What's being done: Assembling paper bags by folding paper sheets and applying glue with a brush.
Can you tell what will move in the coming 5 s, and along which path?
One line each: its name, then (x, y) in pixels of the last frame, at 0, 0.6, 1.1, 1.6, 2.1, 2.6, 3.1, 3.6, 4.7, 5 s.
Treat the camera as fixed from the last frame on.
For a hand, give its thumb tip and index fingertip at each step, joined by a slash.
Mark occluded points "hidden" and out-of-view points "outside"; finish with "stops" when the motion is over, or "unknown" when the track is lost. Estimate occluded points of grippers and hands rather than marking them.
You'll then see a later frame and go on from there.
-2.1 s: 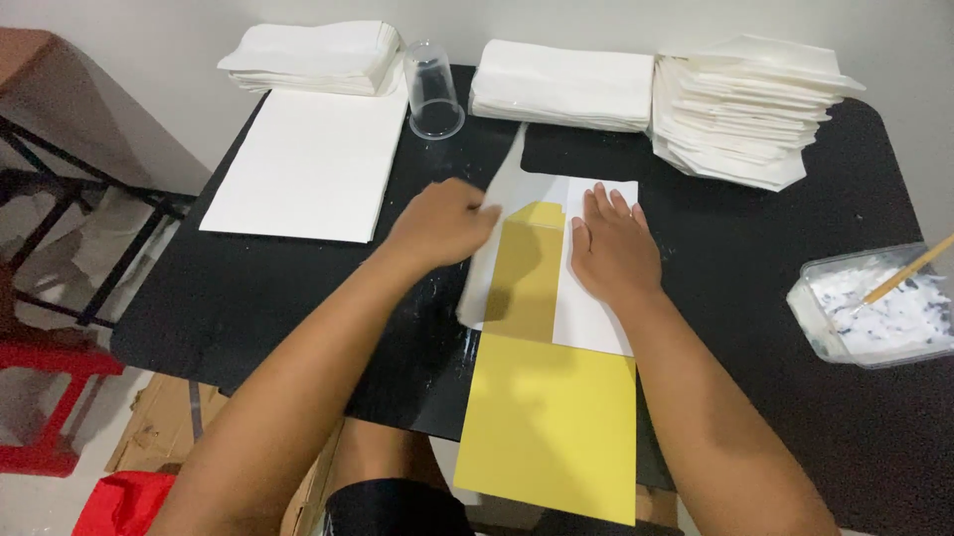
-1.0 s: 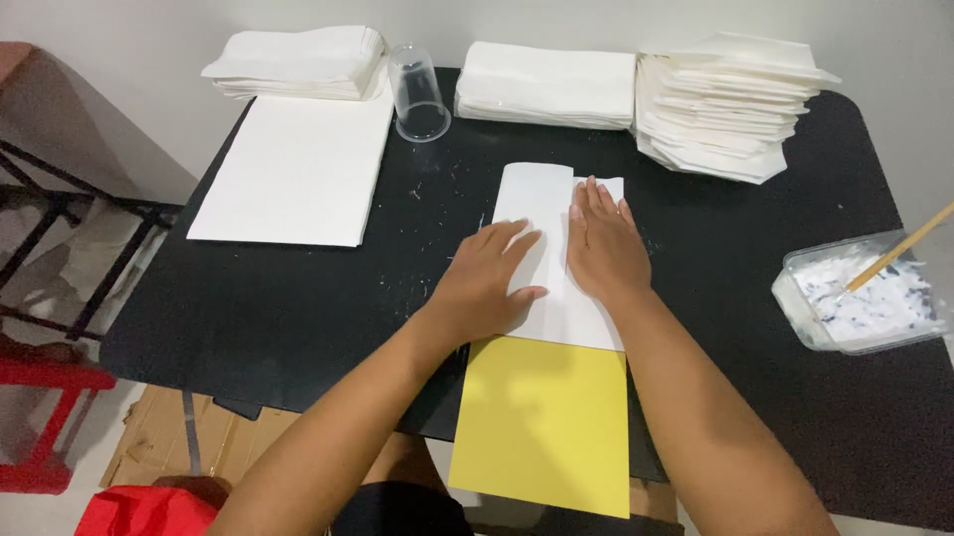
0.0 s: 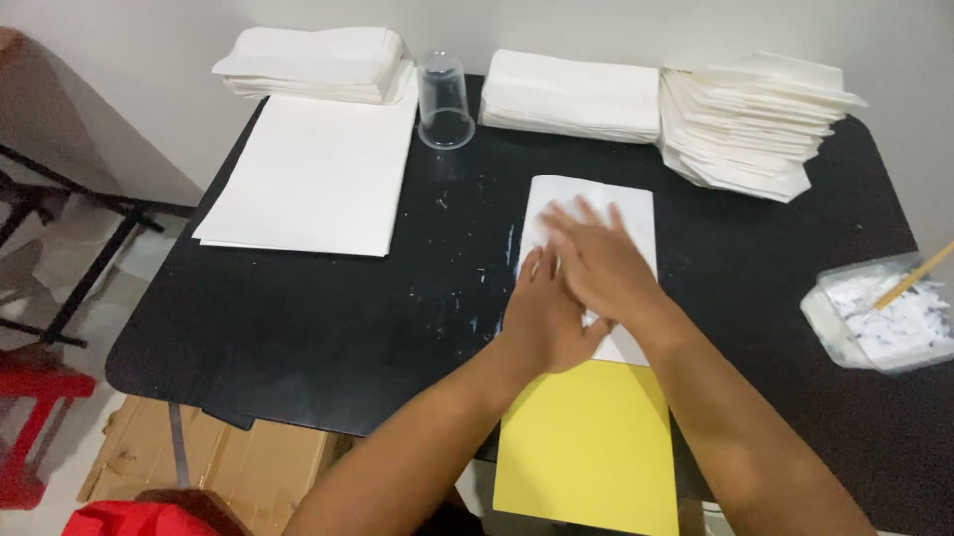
white paper sheet: (586, 270) (582, 270) (587, 272) (596, 278) (648, 300) (726, 330) (720, 330) (723, 331) (719, 324) (715, 324)
yellow cardboard template: (586, 395) (586, 395) (586, 395) (593, 397) (647, 422) (722, 463) (717, 463) (722, 467) (728, 467) (730, 464)
left hand: (620, 318)/(601, 258) (609, 311)/(591, 264) (620, 315)/(601, 254) (628, 316)/(609, 254) (684, 341)/(654, 274) (732, 371)/(730, 317) (712, 370)/(710, 325) (706, 476)/(690, 379) outside outside/(688, 502)
right hand: (554, 233)/(541, 223) (515, 179)/(526, 175) (643, 320)/(669, 343) (656, 480)/(638, 442) (721, 522)/(706, 458) outside/(787, 519) (744, 459)/(779, 396) (736, 449)/(741, 396) (689, 372)/(678, 309) (691, 372)/(671, 314)

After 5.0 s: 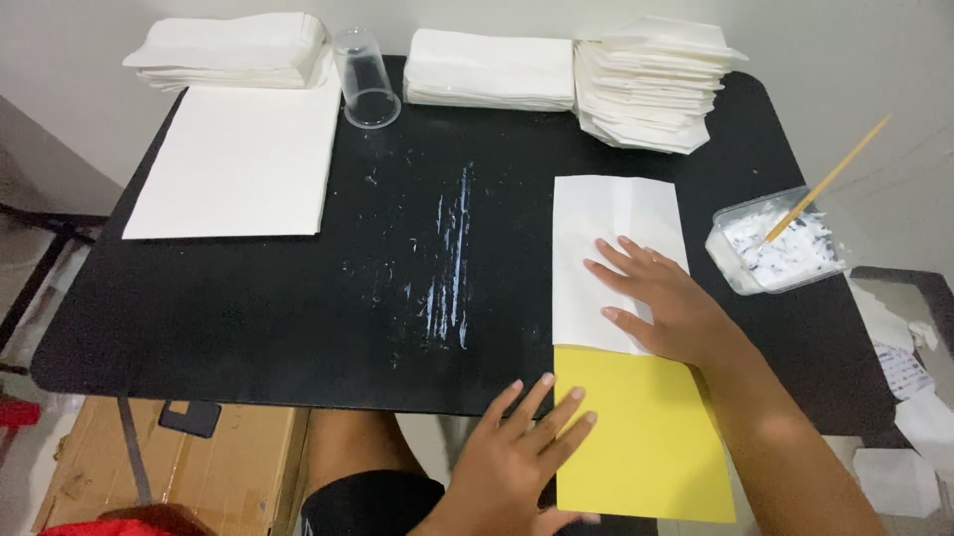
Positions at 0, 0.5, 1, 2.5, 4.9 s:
left hand: (590, 519)/(593, 418) outside/(584, 368) (581, 518)/(584, 348) (594, 288)/(569, 242) (660, 368)/(655, 308)
right hand: (603, 310)/(583, 261) (600, 319)/(590, 257) (603, 298)/(607, 238) (649, 266)/(620, 236) outside/(892, 280)

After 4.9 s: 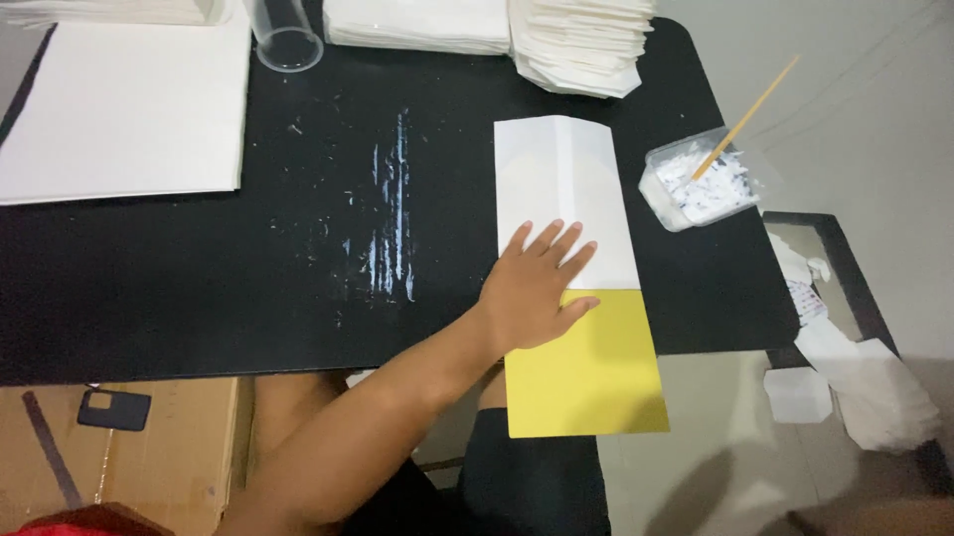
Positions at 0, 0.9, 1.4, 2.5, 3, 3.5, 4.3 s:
white paper sheet: (563, 204) (551, 202) (548, 201) (541, 205) (534, 205) (527, 204) (524, 203)
left hand: (600, 302)/(594, 248) (602, 311)/(593, 300) (614, 356)/(593, 324) (539, 257)/(522, 235) (579, 246)/(546, 200) (583, 258)/(564, 200) (583, 262)/(562, 197)
right hand: (905, 188)/(799, 181) (564, 129)/(572, 118) (564, 134)/(510, 156) (591, 128)/(581, 116) (592, 120)/(563, 123) (596, 116)/(554, 119) (742, 117)/(740, 124)

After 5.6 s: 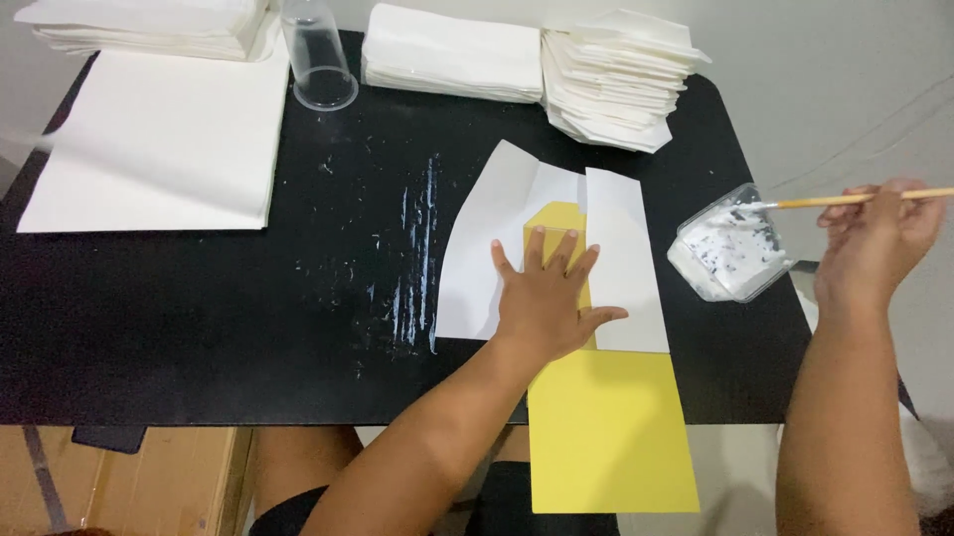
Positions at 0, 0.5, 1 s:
wooden glue brush: (853, 199) (841, 205) (870, 224)
left hand: (624, 310)/(594, 246) (606, 299)/(577, 239) (607, 301)/(579, 241)
right hand: (889, 185)/(894, 191) (858, 196)/(865, 187) (896, 212)/(902, 207)

